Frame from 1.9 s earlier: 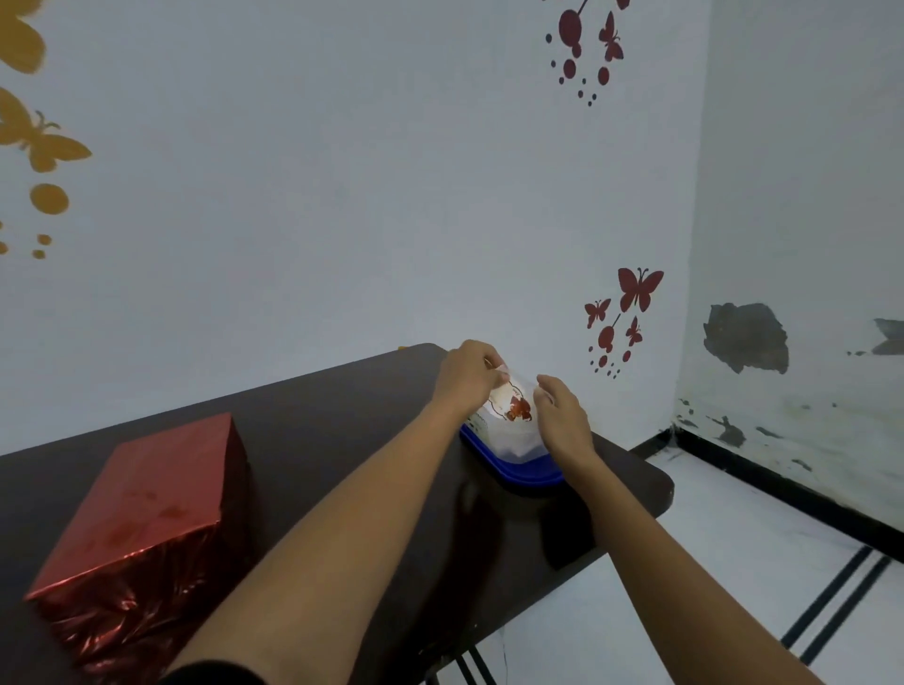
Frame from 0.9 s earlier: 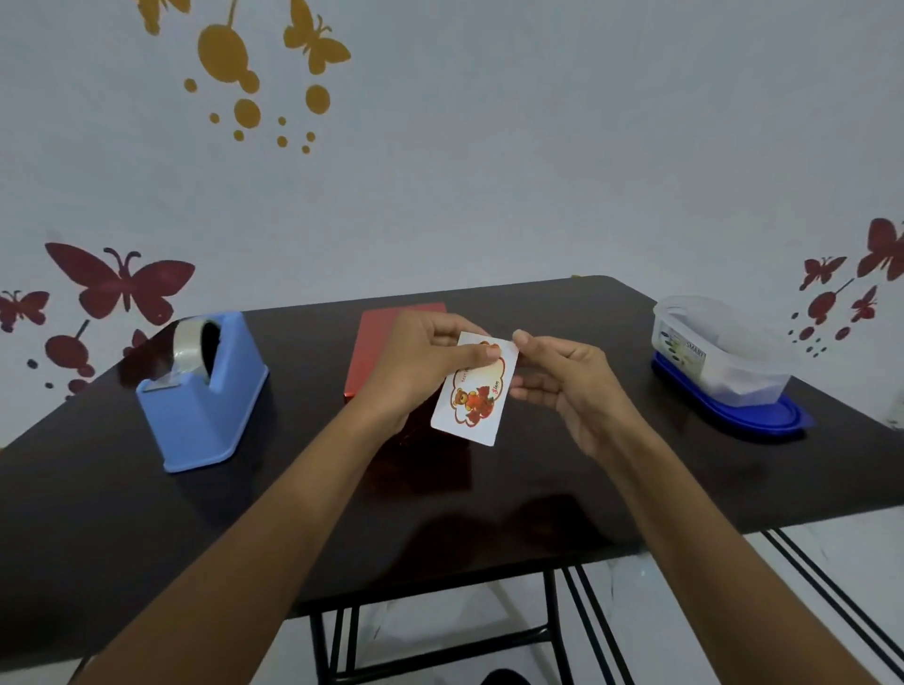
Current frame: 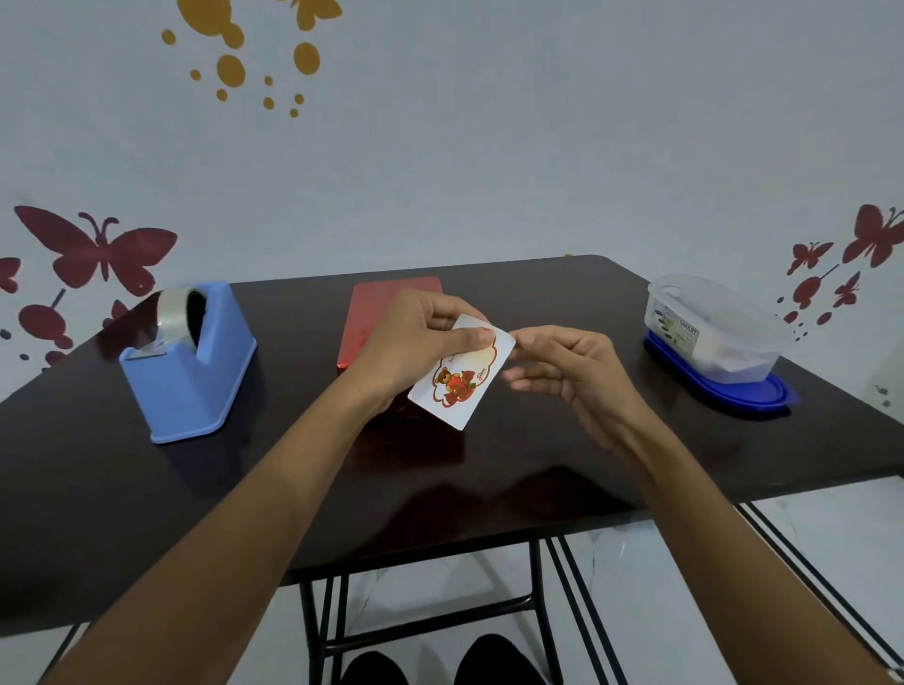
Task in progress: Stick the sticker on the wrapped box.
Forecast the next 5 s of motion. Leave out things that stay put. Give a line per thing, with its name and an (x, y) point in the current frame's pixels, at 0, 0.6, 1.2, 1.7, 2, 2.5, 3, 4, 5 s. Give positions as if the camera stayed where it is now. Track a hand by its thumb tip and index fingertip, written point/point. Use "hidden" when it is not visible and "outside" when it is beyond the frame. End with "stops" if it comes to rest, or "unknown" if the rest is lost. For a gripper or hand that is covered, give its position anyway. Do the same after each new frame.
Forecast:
cartoon label sticker: (462, 373) (458, 377) (457, 383) (463, 384) (466, 382) (469, 382) (468, 383) (472, 387) (502, 344)
left hand: (492, 335)/(495, 328) (492, 340)/(494, 337) (489, 347)/(494, 346) (495, 353)/(500, 349) (497, 351)/(502, 348) (501, 351)/(506, 348) (498, 352)/(503, 348) (502, 356)/(507, 355) (518, 347)/(516, 338)
right hand: (519, 335)/(501, 339) (517, 350)/(502, 350) (510, 360)/(501, 353) (515, 358)/(497, 349) (518, 360)/(504, 361) (519, 363)/(507, 363) (522, 364)/(505, 361) (523, 370)/(508, 367) (530, 352)/(523, 351)

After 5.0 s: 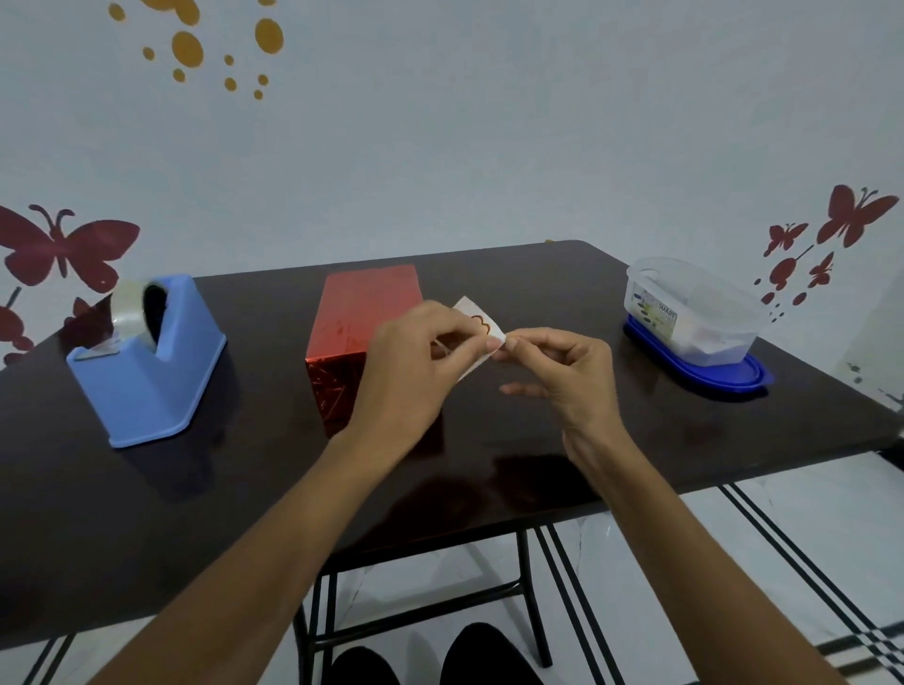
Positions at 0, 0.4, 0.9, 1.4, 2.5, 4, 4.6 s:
cartoon label sticker: (476, 332) (483, 367) (333, 272) (377, 309) (352, 237) (372, 281) (373, 289)
white sticker backing paper: hidden (484, 370) (519, 383) (501, 402) stops
left hand: (492, 335)/(490, 325) (482, 327)/(495, 333) (290, 248)/(298, 257) (328, 218)/(317, 168) (325, 232)/(335, 239) (367, 274)/(340, 288) (372, 273)/(309, 272)
right hand: (505, 340)/(497, 338) (501, 336)/(490, 336) (560, 369)/(549, 385) (406, 317)/(383, 356) (380, 252)/(385, 266) (395, 260)/(403, 275) (365, 271)/(408, 276)

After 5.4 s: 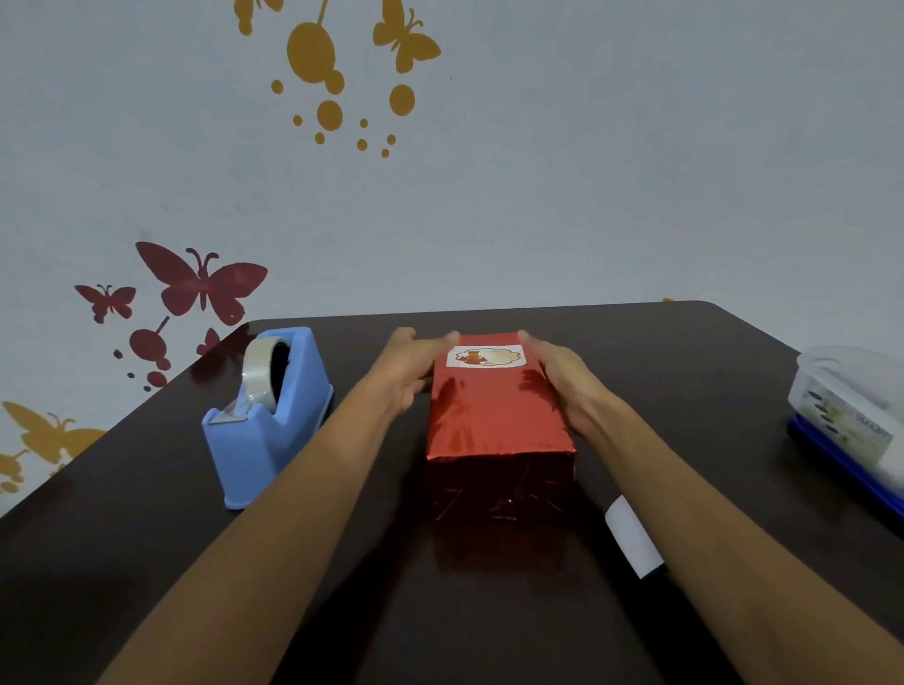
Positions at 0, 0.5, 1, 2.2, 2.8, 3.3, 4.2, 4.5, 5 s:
clear plastic container: (852, 410) (852, 410) (852, 410) (880, 408) (876, 447) (886, 470) (870, 460) (871, 463) (892, 467)
blue oval lid: (849, 463) (849, 463) (849, 463) (849, 463) (797, 327) outside outside outside outside
red foil-wrapped box: (499, 421) (499, 421) (483, 406) (490, 414) stops
left hand: (457, 349)/(417, 336) (459, 357)/(428, 354) (429, 324)/(469, 369) (817, 385)/(742, 379) (831, 290)/(813, 274) outside (856, 355)/(847, 379) (830, 352)/(820, 378) (826, 333)/(790, 371)
right hand: (514, 351)/(501, 357) (520, 370)/(508, 374) (550, 322)/(495, 365) outside outside outside outside outside outside

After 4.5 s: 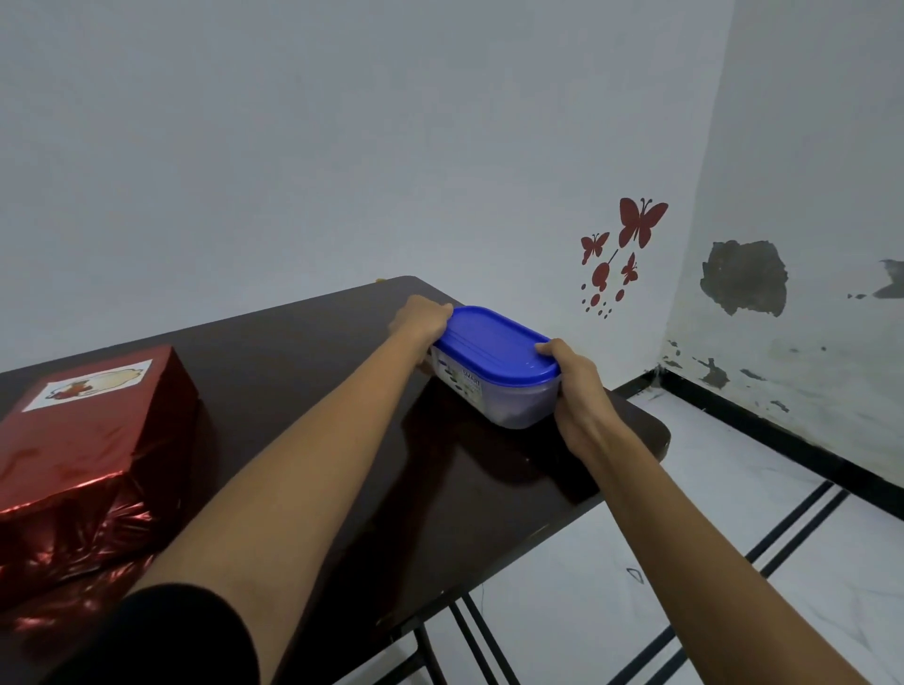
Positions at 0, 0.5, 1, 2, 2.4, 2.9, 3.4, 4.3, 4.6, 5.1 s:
white sticker backing paper: (274, 499) (274, 499) (274, 499) (274, 499) (274, 499) (274, 499) (274, 499) (94, 389) (4, 419) (12, 431)
clear plastic container: (496, 381) (497, 382) (473, 366) stops
blue oval lid: (496, 345) (493, 344) (468, 334) stops
red foil-wrapped box: (88, 466) (88, 466) (88, 466) (88, 466) (88, 466) (88, 466) (88, 466) (88, 466) (76, 455) (67, 415)
left hand: (448, 303)/(448, 326) (435, 289)/(437, 325) (446, 301)/(391, 301) outside outside outside outside (73, 371)/(91, 336) outside outside
right hand: (532, 347)/(522, 351) (534, 336)/(517, 347) (533, 293)/(544, 297) outside outside outside (10, 403)/(77, 350) (315, 331)/(321, 339) (91, 377)/(72, 420) (90, 379)/(132, 368)

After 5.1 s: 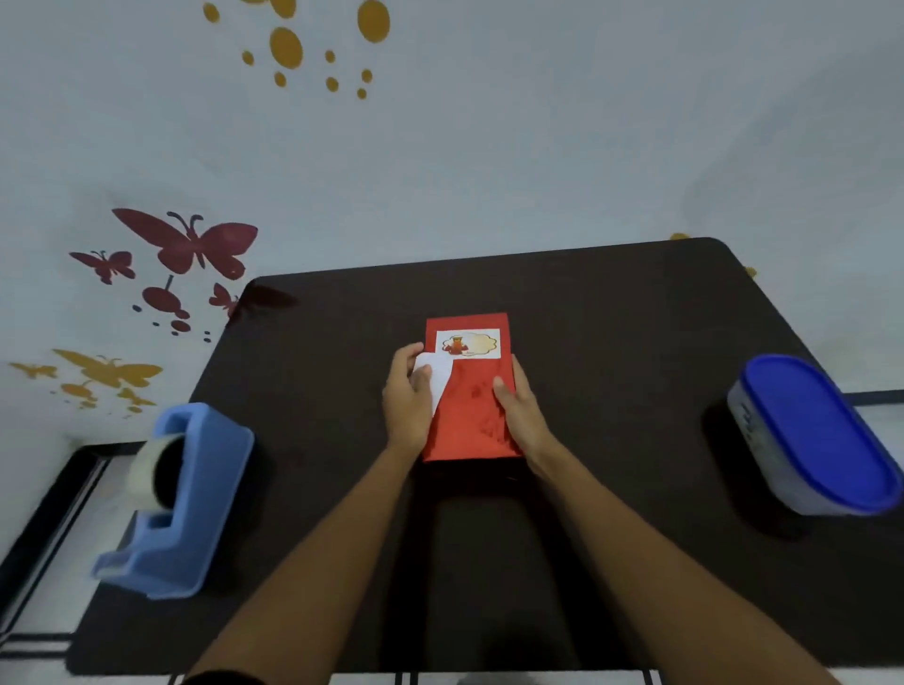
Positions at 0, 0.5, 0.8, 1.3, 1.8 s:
white sticker backing paper: (434, 379) (476, 286) (807, 342) outside (732, 433)
left hand: (423, 368)/(423, 347) (470, 277)/(459, 259) (835, 318)/(834, 307) outside (758, 422)/(737, 427)
right hand: (492, 373)/(501, 351) (600, 320)/(578, 320) (867, 347)/(855, 347) outside (858, 411)/(850, 412)

